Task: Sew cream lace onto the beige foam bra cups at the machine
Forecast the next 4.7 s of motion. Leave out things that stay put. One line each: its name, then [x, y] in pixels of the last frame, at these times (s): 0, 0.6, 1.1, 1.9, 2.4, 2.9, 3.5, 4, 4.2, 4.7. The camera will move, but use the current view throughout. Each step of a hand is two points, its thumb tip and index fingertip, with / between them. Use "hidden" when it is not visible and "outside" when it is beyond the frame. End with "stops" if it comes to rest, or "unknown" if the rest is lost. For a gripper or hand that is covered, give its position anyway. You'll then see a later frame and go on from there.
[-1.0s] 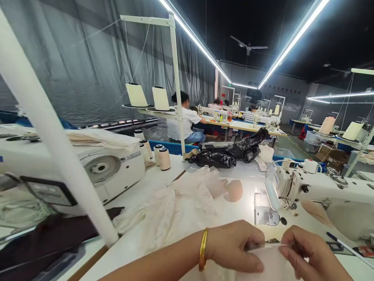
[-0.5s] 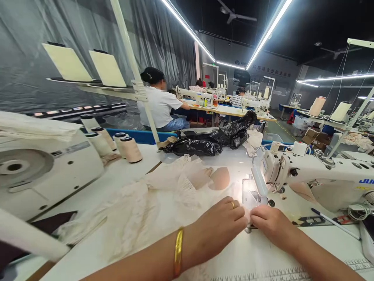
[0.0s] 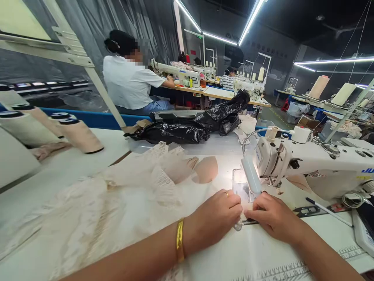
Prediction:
beige foam bra cup with cream lace: [241, 219] [244, 214] [245, 199] [240, 187] [237, 225] [243, 236] [247, 235] [252, 240] [260, 248] [248, 220]
left hand: [236, 212]/[232, 222] [240, 212]/[238, 220] [246, 200]/[243, 205] [240, 193]/[243, 193] [234, 244]/[238, 248] [232, 216]/[234, 210] [235, 215]/[242, 213] [255, 263]/[255, 260] [237, 276]/outside [232, 230]/[231, 236]
right hand: [259, 212]/[246, 217] [258, 214]/[246, 219] [259, 204]/[250, 205] [259, 202]/[253, 206] [247, 232]/[251, 207] [267, 245]/[272, 222] [261, 249]/[269, 217] [262, 259]/[268, 216] [261, 226]/[255, 228] [263, 203]/[251, 206]

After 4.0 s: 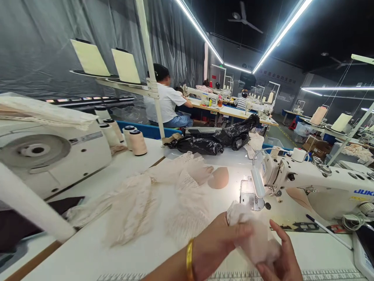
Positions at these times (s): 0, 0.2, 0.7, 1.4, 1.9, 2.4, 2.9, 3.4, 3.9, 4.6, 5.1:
beige foam bra cup with cream lace: [255, 236] [262, 244] [253, 219] [254, 220] [256, 212] [253, 206] [256, 207] [257, 204] [256, 205] [257, 210] [257, 209]
left hand: [257, 239]/[257, 244] [241, 265]/[239, 276] [238, 232]/[237, 236] [242, 231]/[239, 234] [241, 218]/[241, 222] [237, 215]/[239, 217] [248, 208]/[243, 218] [251, 207]/[251, 214] [248, 224]/[248, 215] [240, 215]/[244, 218] [239, 209]/[241, 214]
right hand: [262, 259]/[270, 223] [263, 231]/[258, 232] [266, 213]/[255, 215] [267, 211]/[256, 211] [270, 213]/[257, 210] [264, 222]/[255, 230] [270, 217]/[259, 217] [272, 208]/[264, 207] [268, 216]/[258, 206] [271, 214]/[257, 210] [271, 212]/[257, 199]

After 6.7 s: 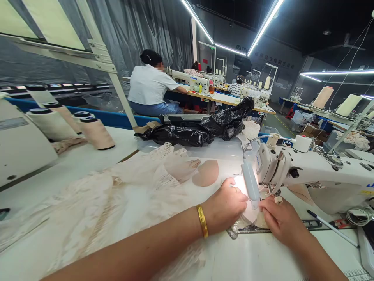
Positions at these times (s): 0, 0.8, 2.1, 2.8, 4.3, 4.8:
beige foam bra cup with cream lace: [251, 209] [243, 186] [240, 178] stops
beige foam bra cup with cream lace: [187, 258] [187, 258] [202, 261] [214, 273] [226, 258] [231, 218]
right hand: [267, 210]/[260, 212] [262, 211]/[252, 209] [217, 239]/[218, 255] [237, 250]/[232, 256] [249, 232]/[248, 239] [246, 220]/[243, 232]

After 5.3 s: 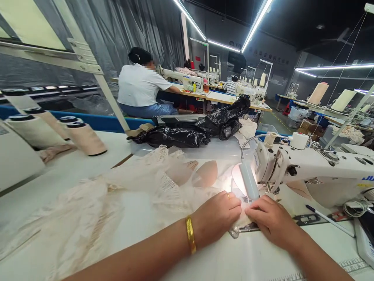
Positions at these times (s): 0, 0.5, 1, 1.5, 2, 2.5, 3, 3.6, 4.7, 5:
beige foam bra cup with cream lace: [241, 214] [244, 213] [244, 209] [243, 202] [235, 192] [227, 191] [222, 239] [236, 271] [245, 258] [244, 242]
left hand: [232, 213]/[229, 222] [239, 212]/[236, 219] [242, 207]/[242, 209] [243, 205]/[245, 204] [235, 200]/[246, 203] [231, 201]/[240, 202] outside [224, 231]/[236, 241] [242, 229]/[249, 236] [240, 224]/[249, 227]
right hand: [257, 214]/[246, 219] [259, 215]/[247, 217] [259, 211]/[249, 213] [261, 211]/[249, 211] [261, 210]/[249, 211] [253, 211]/[248, 206] [239, 250]/[244, 218] [251, 275]/[259, 230] [253, 266]/[265, 221] [252, 264]/[258, 221]

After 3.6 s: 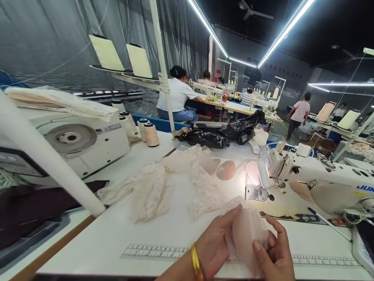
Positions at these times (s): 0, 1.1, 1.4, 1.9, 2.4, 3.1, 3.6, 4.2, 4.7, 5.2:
beige foam bra cup with cream lace: [249, 234] [255, 228] [255, 216] [257, 216] [258, 214] [258, 207] [258, 204] [257, 199] stops
left hand: [243, 204]/[250, 214] [256, 203]/[259, 212] [256, 196]/[260, 203] [240, 220]/[246, 228] [240, 220]/[249, 225] [247, 212]/[249, 216] [238, 206]/[244, 209] [244, 200]/[245, 201] [244, 202]/[251, 202] [245, 220]/[246, 208]
right hand: [259, 239]/[266, 216] [260, 234]/[271, 211] [260, 235]/[265, 209] [268, 202]/[257, 205] [269, 203]/[259, 204] [272, 204]/[260, 204] [272, 204]/[265, 210] [275, 194]/[268, 194] [268, 205]/[262, 198] [273, 199]/[266, 200]

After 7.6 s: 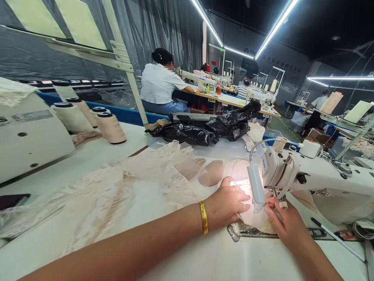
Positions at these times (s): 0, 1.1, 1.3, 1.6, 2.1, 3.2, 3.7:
beige foam bra cup with cream lace: [240, 169] [240, 169] [240, 169] [229, 169] [234, 192] hidden hidden
beige foam bra cup with cream lace: [248, 201] [244, 185] [244, 183] [244, 183] [244, 183] [211, 204] [139, 280]
left hand: [238, 213]/[244, 212] [244, 195]/[245, 197] [228, 178]/[237, 181] [226, 199]/[227, 197] [242, 212]/[242, 216] [223, 197]/[224, 204] [183, 246]/[189, 263]
right hand: [269, 209]/[265, 210] [261, 212]/[256, 209] [261, 211]/[257, 209] [262, 211]/[256, 207] [262, 211]/[257, 210] [244, 227]/[241, 199] [222, 244]/[222, 256]

